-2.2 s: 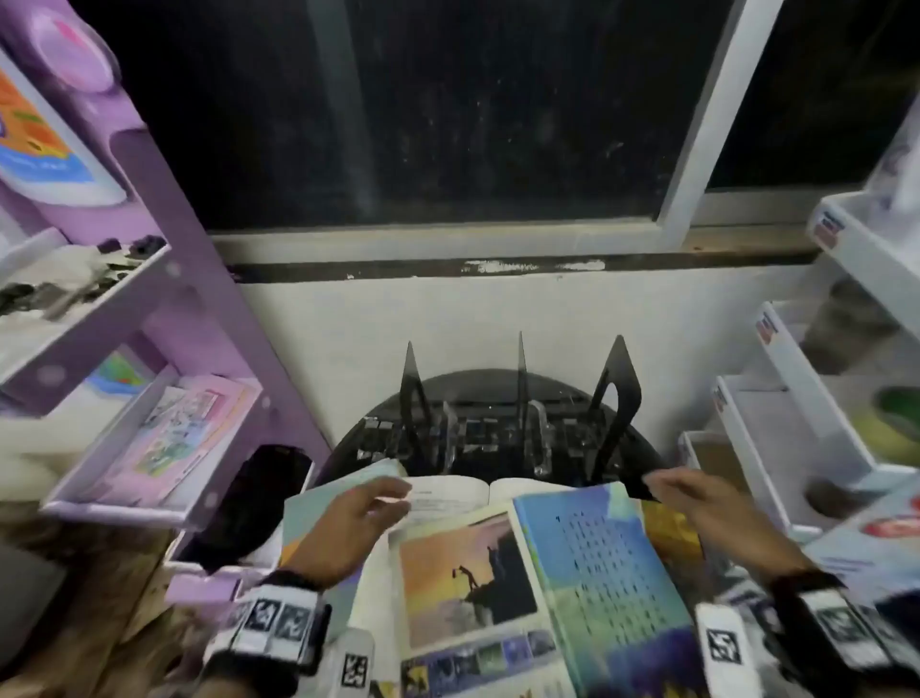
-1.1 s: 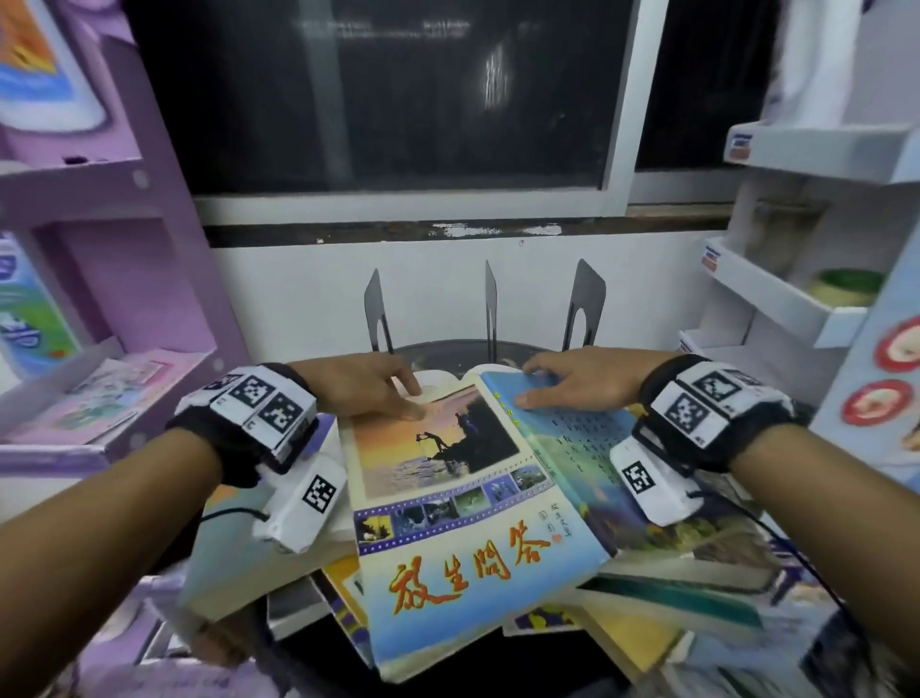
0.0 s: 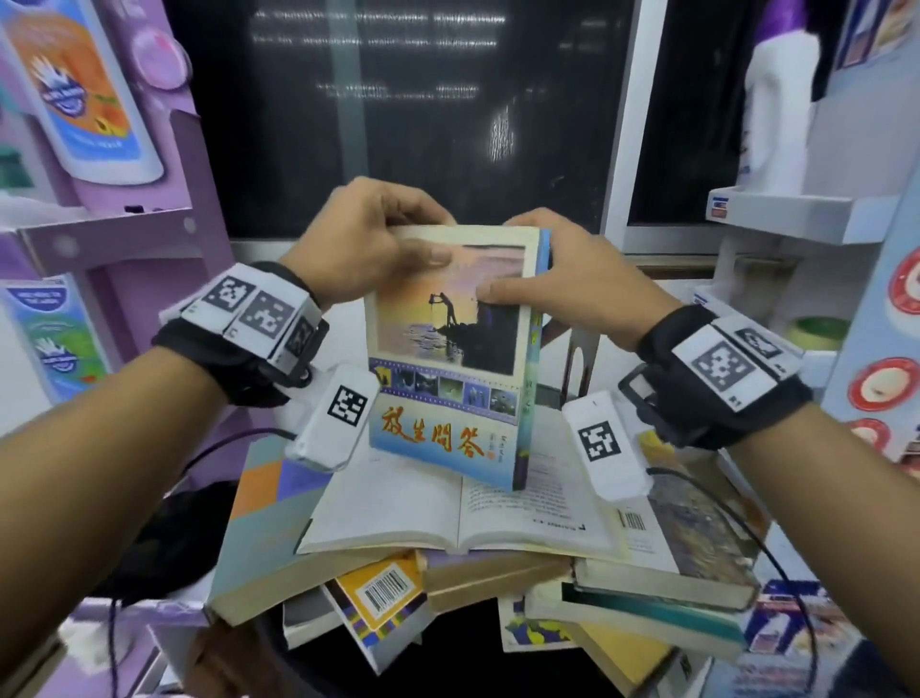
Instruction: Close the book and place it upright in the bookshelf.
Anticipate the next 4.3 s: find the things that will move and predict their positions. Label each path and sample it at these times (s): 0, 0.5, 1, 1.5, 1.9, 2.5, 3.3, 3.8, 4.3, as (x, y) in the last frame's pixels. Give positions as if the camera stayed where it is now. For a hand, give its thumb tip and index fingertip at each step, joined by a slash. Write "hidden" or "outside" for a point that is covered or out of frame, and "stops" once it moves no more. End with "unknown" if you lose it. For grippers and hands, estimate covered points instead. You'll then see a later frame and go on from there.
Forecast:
blue paperback with sunset picture cover: (456, 353) (451, 359) (455, 359) (444, 324) (431, 297) (399, 314) (370, 333) stops
left hand: (454, 252)/(457, 233) (422, 281)/(400, 238) (424, 267)/(425, 252) (403, 273)/(401, 255) (373, 308)/(376, 298) (384, 325)/(391, 316) (382, 329)/(387, 317) (388, 364)/(386, 319) (389, 364)/(385, 318)
right hand: (480, 288)/(501, 240) (470, 312)/(458, 251) (473, 316)/(438, 236) (485, 270)/(459, 219) (470, 258)/(464, 218) (437, 280)/(433, 270) (377, 329)/(378, 304) (389, 372)/(376, 310) (390, 373)/(374, 309)

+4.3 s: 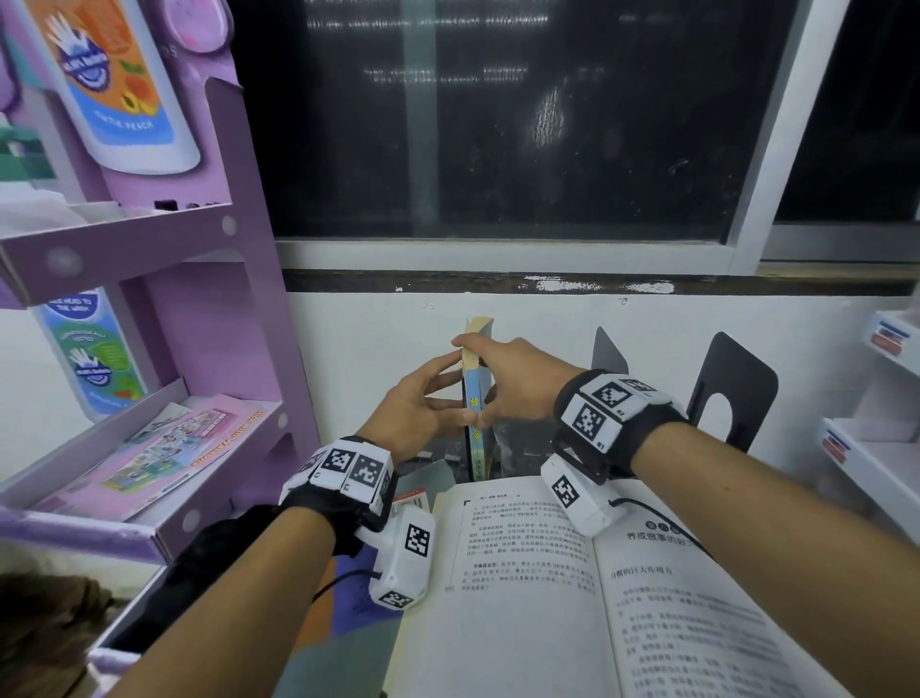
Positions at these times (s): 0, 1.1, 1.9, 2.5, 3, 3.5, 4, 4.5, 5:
blue paperback with sunset picture cover: (477, 399) (503, 429) stops
pale yellow paperback: (601, 597) (601, 597) (585, 599) (591, 625) (600, 607) (634, 488) (612, 502) (576, 498) (552, 489)
left hand: (476, 418)/(469, 353) (499, 504)/(498, 474) (517, 565)/(482, 492) (484, 560)/(476, 493) (481, 505)/(495, 432) (540, 398)/(541, 298) (584, 360)/(613, 335) (626, 405)/(592, 336) (517, 386)/(527, 351)
right hand: (477, 430)/(454, 339) (650, 490)/(646, 438) (711, 588)/(711, 533) (715, 583)/(715, 491) (740, 544)/(719, 451) (780, 413)/(798, 320) (655, 403)/(684, 322) (629, 486)/(614, 338) (613, 434)/(614, 318)

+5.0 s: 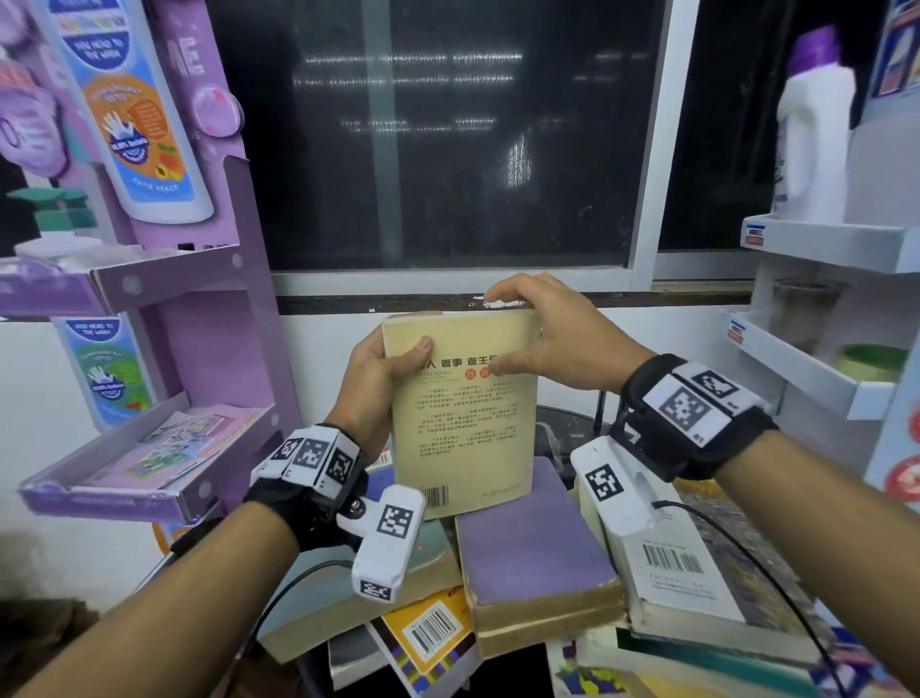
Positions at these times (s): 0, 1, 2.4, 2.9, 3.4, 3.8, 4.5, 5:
pale yellow paperback: (461, 413) (492, 407) (437, 378) (432, 378) (429, 377) (428, 374) (411, 381) (411, 381)
left hand: (431, 342)/(438, 324) (421, 326)/(428, 320) (427, 352)/(431, 343) (427, 353)/(430, 344) (423, 355)/(427, 344) (424, 357)/(429, 345) (378, 394)/(377, 379) (338, 446)/(329, 433)
right hand: (484, 366)/(485, 302) (506, 344)/(487, 308) (447, 360)/(451, 341) (437, 397)/(433, 345) (431, 399)/(430, 342) (431, 401)/(430, 340) (435, 417)/(444, 349) (381, 449)/(408, 398)

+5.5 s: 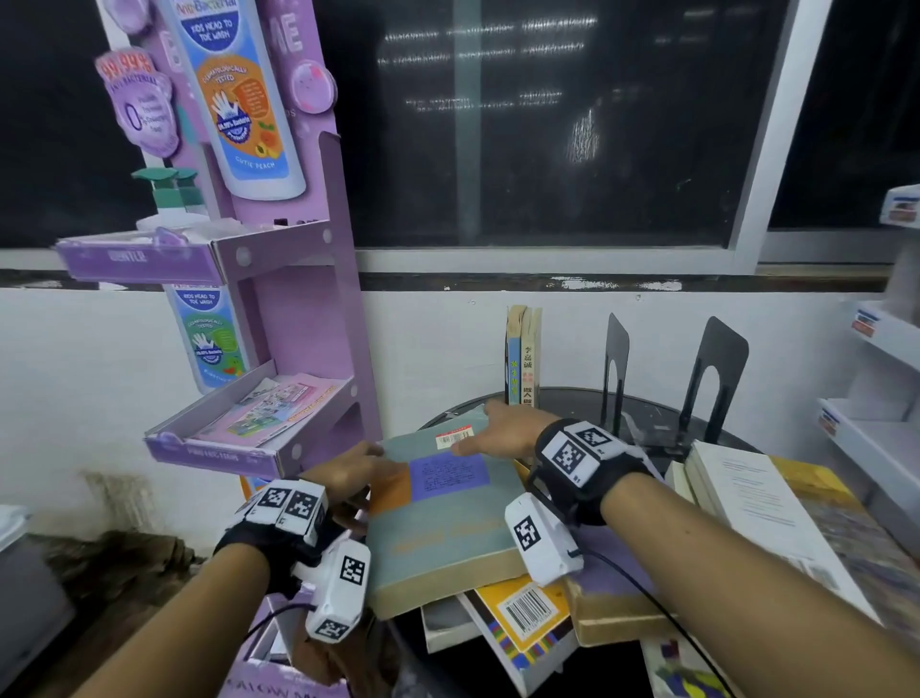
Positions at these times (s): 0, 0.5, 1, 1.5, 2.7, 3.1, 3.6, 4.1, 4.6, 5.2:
thick gray-green book with orange band: (443, 511) (443, 504) (442, 496) (444, 455) (431, 428) (460, 368) (589, 367) (600, 400) (618, 405) (644, 397)
left hand: (406, 470)/(392, 457) (415, 490)/(385, 451) (405, 478)/(384, 432) (407, 446)/(370, 368) (409, 398)/(377, 353) (441, 334)/(399, 286) (582, 323)/(540, 283) (638, 331)/(591, 290) (622, 319)/(586, 271) (590, 333)/(590, 296)
right hand: (453, 447)/(486, 414) (452, 468)/(484, 444) (459, 468)/(495, 451) (476, 433)/(486, 403) (471, 375)/(476, 336) (501, 313)/(504, 280) (626, 309)/(624, 275) (629, 315)/(665, 264) (653, 241)/(619, 277) (656, 299)/(670, 284)

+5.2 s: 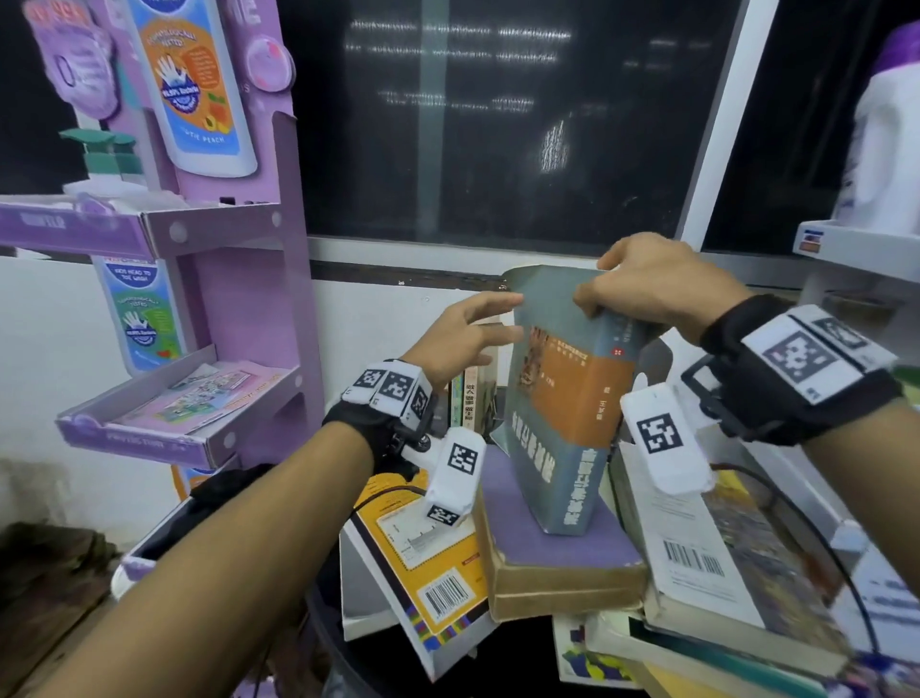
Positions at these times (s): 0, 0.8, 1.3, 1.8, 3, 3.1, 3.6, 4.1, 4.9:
thick gray-green book with orange band: (565, 396) (546, 323) (497, 304) (469, 325) (469, 322) (472, 324) (510, 334) stops
thick purple book: (553, 544) (553, 544) (553, 544) (553, 544) (553, 544) (553, 544) (553, 544) (553, 544) (530, 512)
left hand: (523, 333)/(526, 298) (487, 335)/(479, 319) (479, 336)/(475, 322) (484, 336)/(479, 320) (483, 351)/(472, 315) (483, 351)/(469, 316) (473, 362)/(456, 321) (501, 422)/(471, 418) (505, 479)/(479, 448)
right hand: (581, 304)/(596, 291) (569, 281)/(586, 271) (529, 296)/(533, 292) (490, 314)/(502, 305) (459, 314)/(490, 300) (465, 318)/(489, 304) (489, 339)/(506, 320) (527, 429)/(550, 439) (545, 488)/(565, 455)

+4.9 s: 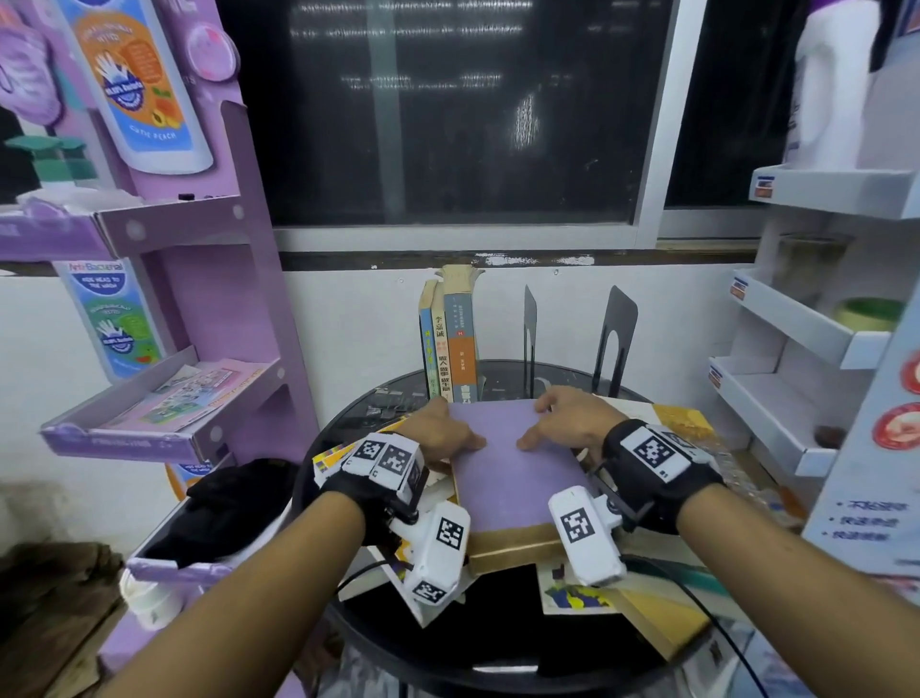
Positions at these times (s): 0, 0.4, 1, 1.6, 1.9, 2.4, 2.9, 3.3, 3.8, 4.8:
thick purple book: (513, 472) (512, 463) (482, 383) (463, 409) (460, 415) (463, 417) (467, 414) (514, 395) (531, 363) (498, 355)
left hand: (482, 440)/(457, 415) (479, 432)/(463, 387) (449, 355)/(436, 287) (428, 347)/(426, 311) (417, 329)/(420, 313) (417, 327)/(418, 309) (427, 322)/(437, 308) (455, 296)/(451, 278) (478, 295)/(467, 269) (474, 294)/(466, 269)
right hand: (519, 443)/(538, 412) (516, 443)/(529, 411) (488, 369)/(531, 291) (463, 397)/(506, 332) (459, 389)/(503, 341) (450, 384)/(456, 328) (467, 389)/(461, 312) (512, 354)/(517, 288) (531, 321)/(543, 290) (488, 322)/(499, 305)

